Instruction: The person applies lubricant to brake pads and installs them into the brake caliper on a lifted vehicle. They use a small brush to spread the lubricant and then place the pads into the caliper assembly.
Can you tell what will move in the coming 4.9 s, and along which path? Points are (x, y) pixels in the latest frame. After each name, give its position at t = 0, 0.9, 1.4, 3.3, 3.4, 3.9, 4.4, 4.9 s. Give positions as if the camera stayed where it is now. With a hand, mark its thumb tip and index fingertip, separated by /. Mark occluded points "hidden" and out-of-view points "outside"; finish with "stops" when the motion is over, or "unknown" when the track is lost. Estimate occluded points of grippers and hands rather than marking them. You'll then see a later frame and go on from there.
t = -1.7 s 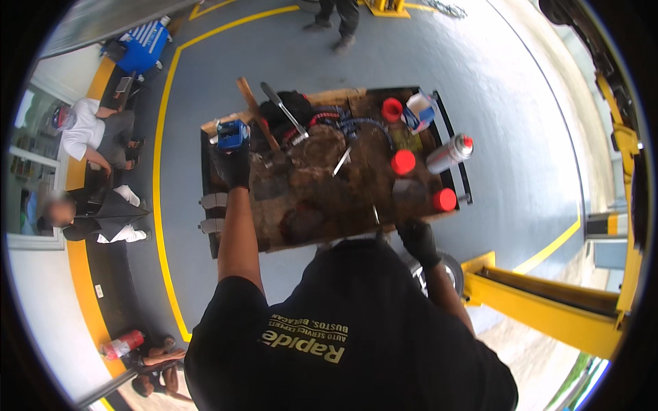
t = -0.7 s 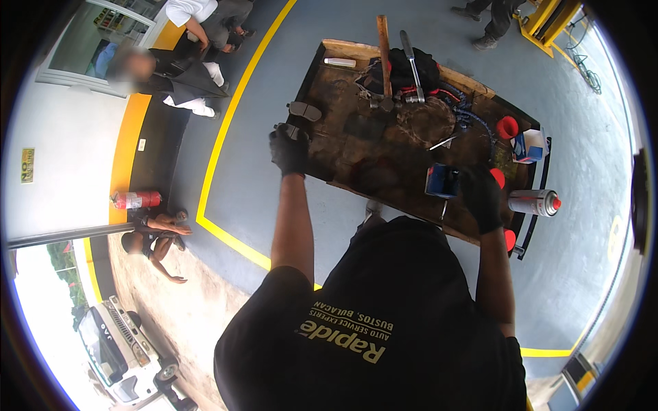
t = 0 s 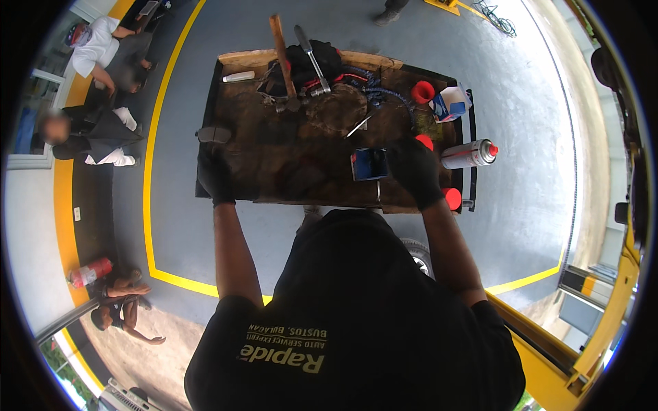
small lubricant brush: hidden (449, 169) (443, 164) (441, 170) (438, 171) (437, 175) (438, 163) (394, 161)
gray brake pad: (211, 152) (403, 178) (410, 174) (412, 179) (409, 181) (406, 179) (404, 171) (334, 172)
left hand: (215, 148)/(214, 148) (399, 187)/(398, 156) (404, 182)/(406, 157) (407, 185)/(406, 166) (406, 187)/(405, 169) (404, 182)/(401, 162) (398, 176)/(394, 158) (332, 162)/(330, 158)
right hand: (392, 152)/(392, 147) (462, 177)/(458, 173) (458, 170)/(458, 164) (455, 177)/(452, 172) (451, 181)/(453, 176) (446, 194)/(457, 184) (446, 181)/(452, 173) (401, 165)/(401, 159)

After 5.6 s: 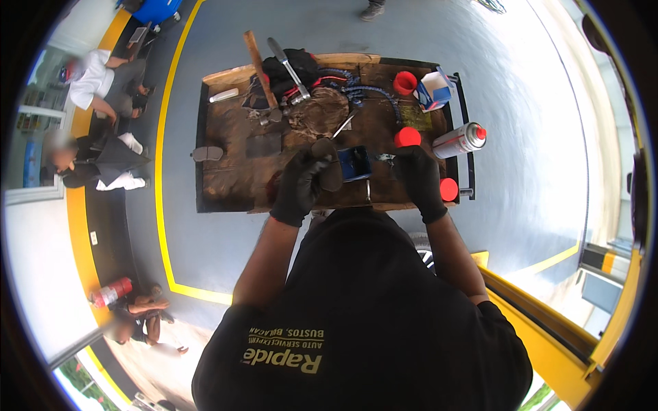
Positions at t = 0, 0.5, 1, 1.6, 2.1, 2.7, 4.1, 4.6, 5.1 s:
small lubricant brush: (387, 157) (397, 189) (400, 186) (398, 187) (396, 189) (403, 169) hidden hidden (372, 171)
gray brake pad: (328, 165) (365, 157) (374, 157) (372, 157) (370, 159) (336, 154) (431, 172) (480, 138) hidden
left hand: (318, 155)/(325, 149) (355, 142)/(364, 138) (365, 143)/(373, 139) (362, 146)/(370, 140) (359, 145)/(368, 141) (331, 146)/(336, 138) (418, 177)/(427, 165) (450, 149)/(458, 126) unknown
right hand: (396, 160)/(396, 156) (410, 191)/(411, 188) (413, 189)/(414, 184) (412, 190)/(413, 183) (411, 190)/(411, 184) (411, 172)/(408, 166) (442, 181)/(442, 156) (485, 157)/(498, 134) unknown

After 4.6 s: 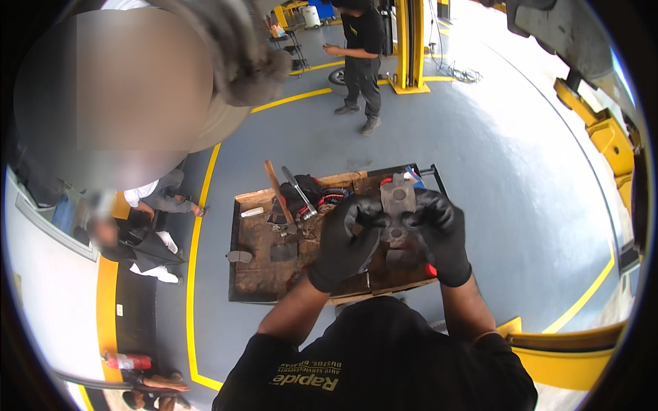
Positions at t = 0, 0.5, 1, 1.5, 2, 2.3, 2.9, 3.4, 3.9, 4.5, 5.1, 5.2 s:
gray brake pad: (397, 210) outside (253, 19) (207, 1) outside outside outside (224, 8) outside outside stops
left hand: (377, 223)/(378, 207) (210, 154)/(169, 140) (183, 144)/(156, 127) (212, 87)/(141, 27) (237, 53)/outside (229, 49)/outside (234, 32)/outside (175, 52)/(154, 4) (197, 43)/outside (204, 11)/outside (196, 21)/outside (170, 40)/outside
right hand: (406, 221)/(410, 202) outside (250, 4)/outside (225, 13)/outside outside (229, 8)/outside (231, 5)/outside (224, 14)/outside (239, 8)/outside (220, 6)/outside outside (209, 2)/outside

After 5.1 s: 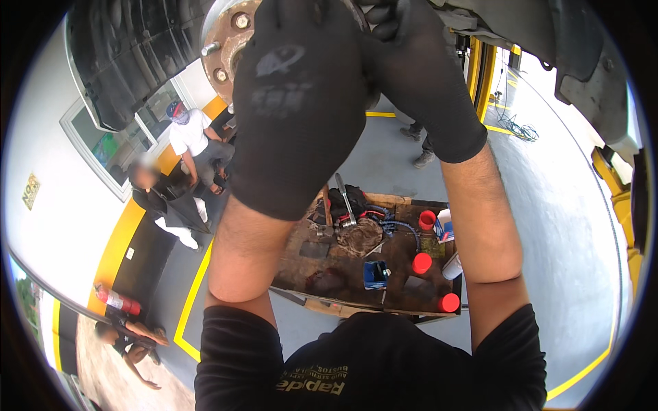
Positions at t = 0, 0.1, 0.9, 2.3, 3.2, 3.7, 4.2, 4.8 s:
small lubricant brush: (386, 272) (386, 272) (386, 272) (386, 272) (407, 272) (401, 269) (400, 269) (409, 268)
gray brake pad: hidden hidden (260, 241) (352, 274) (371, 284) (379, 279) (378, 276) (367, 263)
left hand: (341, 36)/outside (322, 43)/outside (243, 152)/(229, 133) (357, 273)/(360, 268) (375, 292)/(383, 264) (383, 290)/(394, 260) (385, 287)/(395, 258) (382, 265)/(383, 253)
right hand: (343, 18)/(361, 4) (345, 22)/outside (392, 64)/(395, 33) (393, 283)/(399, 272) (420, 271)/(417, 266) (415, 267)/(412, 262) (416, 266)/(411, 262) (422, 267)/(419, 261)

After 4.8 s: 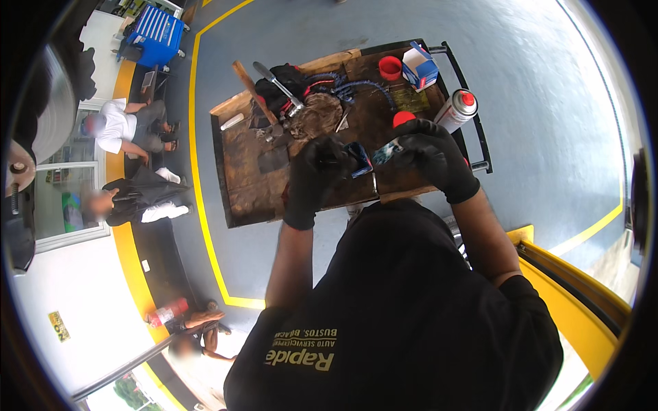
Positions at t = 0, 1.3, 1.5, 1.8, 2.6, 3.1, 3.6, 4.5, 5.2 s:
small lubricant brush: (388, 152) (361, 158) (363, 157) (383, 145) (365, 156) stops
gray brake pad: (333, 156) (331, 154) (331, 153) (329, 156) (326, 162) (359, 151) (389, 162) (381, 140) hidden
left hand: (350, 161)/(344, 141) (307, 143)/(312, 137) (305, 139)/(313, 136) (300, 146)/(304, 137) (320, 166)/(312, 148) (372, 178)/(369, 129) (357, 144)/(355, 106) (389, 176)/(361, 122) unknown
right hand: (406, 145)/(398, 136) (375, 153)/(378, 146) (379, 151)/(379, 144) (397, 136)/(398, 133) (371, 147)/(375, 132) (373, 178)/(380, 152) (406, 148)/(400, 130) (396, 157)/(389, 142) unknown

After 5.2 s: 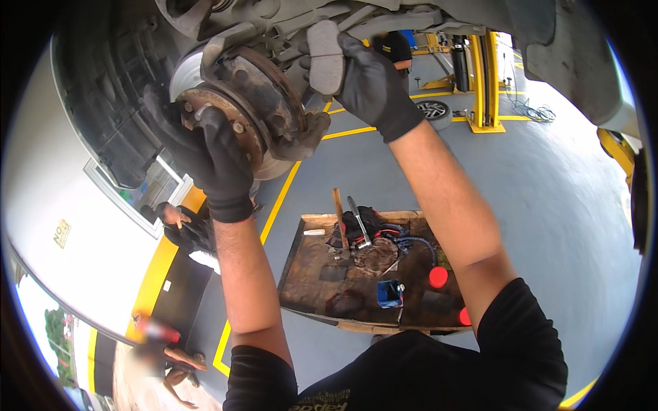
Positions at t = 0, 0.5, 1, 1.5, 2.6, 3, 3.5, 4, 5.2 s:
gray brake pad: (325, 58) (283, 80) (282, 83) (280, 85) (283, 91) hidden hidden hidden hidden
left hand: (195, 123)/(152, 97) (199, 119)/(160, 97) (198, 118)/(166, 92) unknown
right hand: (344, 44)/(319, 36) (290, 52)/(268, 55) (283, 55)/(261, 59) (285, 57)/(264, 62) (270, 91)/(259, 67) (262, 99)/(272, 60) (294, 95)/(292, 80) (392, 153)/(385, 135) (406, 313)/(405, 302)

